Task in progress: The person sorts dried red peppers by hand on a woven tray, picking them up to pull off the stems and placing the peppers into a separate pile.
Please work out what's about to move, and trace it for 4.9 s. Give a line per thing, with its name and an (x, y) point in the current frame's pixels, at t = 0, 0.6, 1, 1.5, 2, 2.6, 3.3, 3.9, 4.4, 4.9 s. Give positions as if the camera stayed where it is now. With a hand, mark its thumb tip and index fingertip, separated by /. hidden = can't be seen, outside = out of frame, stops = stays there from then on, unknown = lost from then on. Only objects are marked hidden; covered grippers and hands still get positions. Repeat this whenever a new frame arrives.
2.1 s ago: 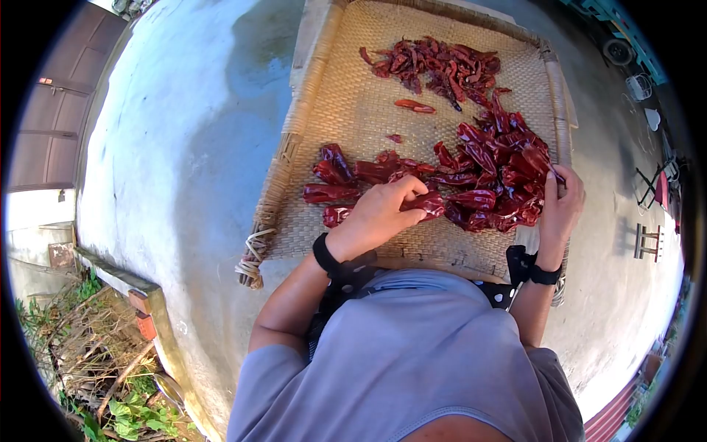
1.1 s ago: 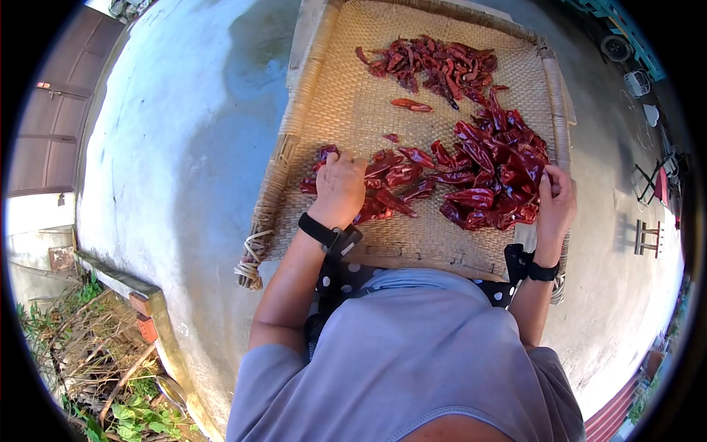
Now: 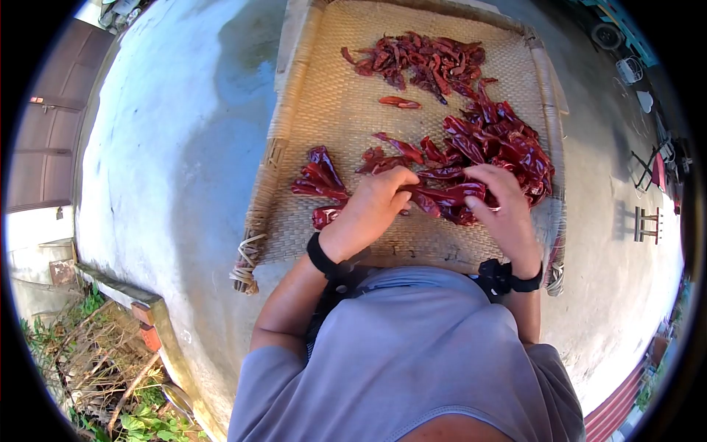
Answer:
dark dried red pepper: hidden hidden hidden (411, 186) (411, 186) (411, 185) (434, 181) hidden hidden hidden
slender dried red pepper: (317, 189) (317, 189) (317, 189) (317, 189) (317, 189) (317, 189) (317, 189) (348, 199) (374, 207) hidden
left hand: (408, 194)/(413, 182) (389, 186)/(384, 182) (402, 188)/(395, 175) (389, 191)/(389, 181) (382, 195)/(381, 184) (400, 214)/(408, 199) (401, 215)/(408, 202) (316, 188)/(322, 176) (382, 211)/(385, 191) (318, 183)/(336, 167)
right hand: (474, 195)/(471, 173) (500, 185)/(498, 171) (484, 176)/(479, 164) (493, 172)/(492, 159) (443, 192)/(437, 176) (482, 182)/(478, 168) (451, 192)/(444, 175) (502, 170)/(501, 155) (413, 211)/(406, 198) (501, 175)/(496, 163)

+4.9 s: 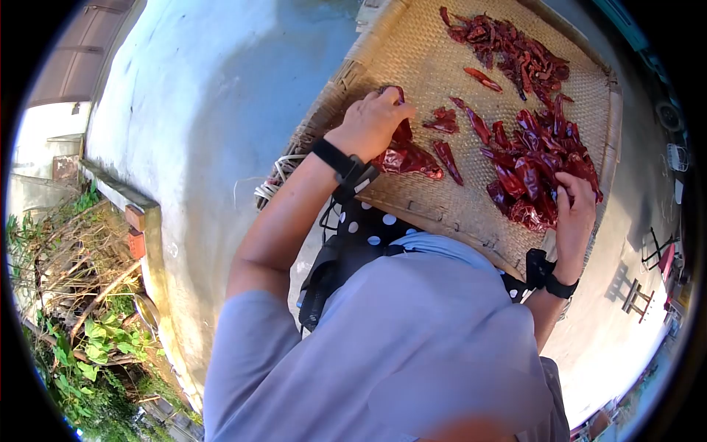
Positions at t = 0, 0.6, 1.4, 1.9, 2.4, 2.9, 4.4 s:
purplish dried pepper: (395, 105) (472, 140) hidden hidden hidden hidden hidden
broad wrinkled red pepper: (407, 161) (407, 161) (407, 161) (407, 161) (410, 158) (496, 140) hidden
left hand: (386, 122)/(410, 113) (452, 139)/(460, 126) (412, 137)/(417, 118) (415, 152)/(413, 139) (396, 155)/(404, 140) (468, 133)/(473, 115) (533, 71)/(528, 74)
right hand: (563, 187)/(562, 174) (477, 170)/(485, 133) (562, 189)/(568, 185) (543, 177)/(548, 159) (453, 175)/(453, 148) (485, 197)/(483, 191) (419, 256)/(403, 265)

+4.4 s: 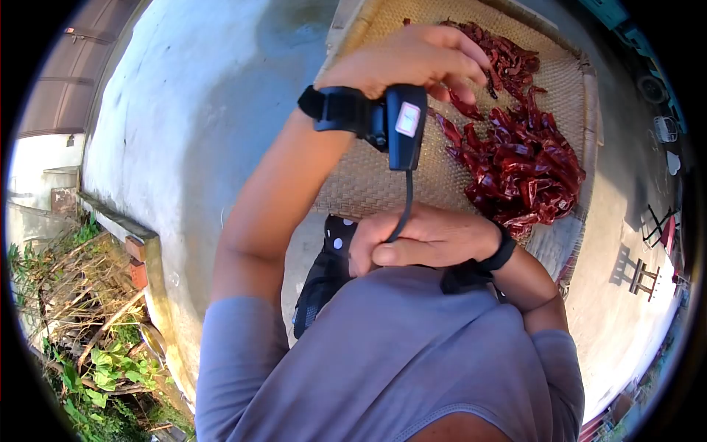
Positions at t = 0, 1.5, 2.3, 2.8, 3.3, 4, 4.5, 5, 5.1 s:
plump glossy red pepper: (465, 106) (465, 106) (465, 106) (438, 97) (386, 99) stops
left hand: (479, 68)/(479, 72) (527, 165)/(527, 159) (395, 129)/(388, 118) (431, 110)/(426, 100) (391, 107)/(387, 86) (430, 120)/(424, 115) (429, 113)/(421, 91) (448, 149)/(452, 138) (441, 141)/(444, 136)
right hand: (376, 260)/(368, 270) (551, 240)/(552, 235) (480, 142)/(483, 125) (443, 113)/(450, 89) (469, 97)/(467, 84) (432, 130)/(436, 117) (464, 159)/(469, 150) (468, 117)/(468, 121) (466, 119)/(467, 121)

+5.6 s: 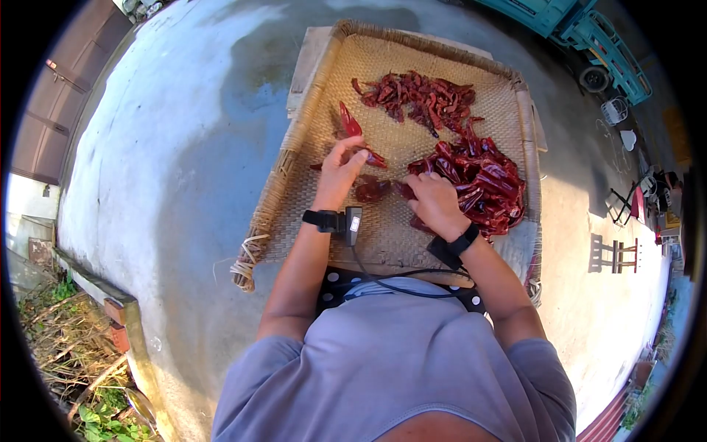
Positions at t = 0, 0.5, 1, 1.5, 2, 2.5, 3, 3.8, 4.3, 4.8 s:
bright red tapered pepper: (349, 122) (370, 107) stops
large dark red pepper: (404, 189) (377, 171) (378, 158) (353, 155) hidden hidden hidden hidden hidden hidden
pointed red pepper: hidden (404, 142) (404, 142) (404, 142) (404, 142) (395, 143) (374, 157) (387, 157) (369, 156) hidden
flat dark red pepper: hidden hidden hidden hidden hidden hidden hidden hidden (429, 169) (387, 175)
left hand: (366, 152)/(361, 137) (358, 147)/(352, 138) (363, 151)/(360, 141) (330, 140)/(315, 130) (375, 163)/(372, 151) (352, 148)/(345, 133) (365, 158)/(364, 155) (377, 155)/(378, 150) (350, 156)/(332, 142) (379, 159)/(378, 163)
right hand: (412, 200)/(409, 181) (389, 188)/(391, 163) (395, 180)/(399, 161) (380, 191)/(366, 177) (381, 170)/(385, 162) (402, 158)/(400, 137) (382, 171)/(382, 155) (400, 164)/(397, 148) (444, 174)/(445, 156) (404, 172)/(401, 161)

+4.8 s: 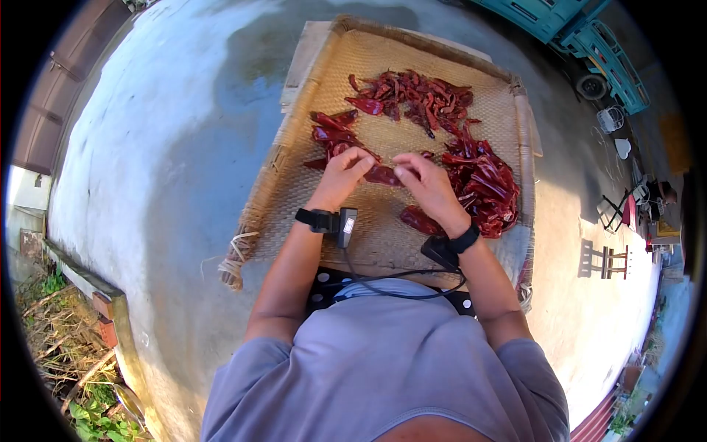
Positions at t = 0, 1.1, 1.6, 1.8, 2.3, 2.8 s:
flat dark red pepper: (382, 175) (368, 173) (365, 176) (365, 176) hidden hidden
thin dark red pepper: hidden (409, 145) (337, 139) hidden hidden hidden
shiny crimson pepper: hidden (413, 176) (411, 172) (409, 174) (399, 160) (342, 139)
wide dried red pepper: (420, 219) (420, 219) (420, 219) (420, 219) (420, 219) (407, 208)
left hand: (374, 158)/(373, 162) (375, 163)/(373, 160) (346, 139)/(339, 128) (361, 150)/(360, 141) (384, 174)/(386, 165) (358, 145)/(351, 130)
right hand: (399, 173)/(397, 161) (414, 153)/(414, 145) (413, 179)/(414, 167) (411, 185)/(408, 172) (402, 167)/(402, 157) (404, 209)/(404, 195)

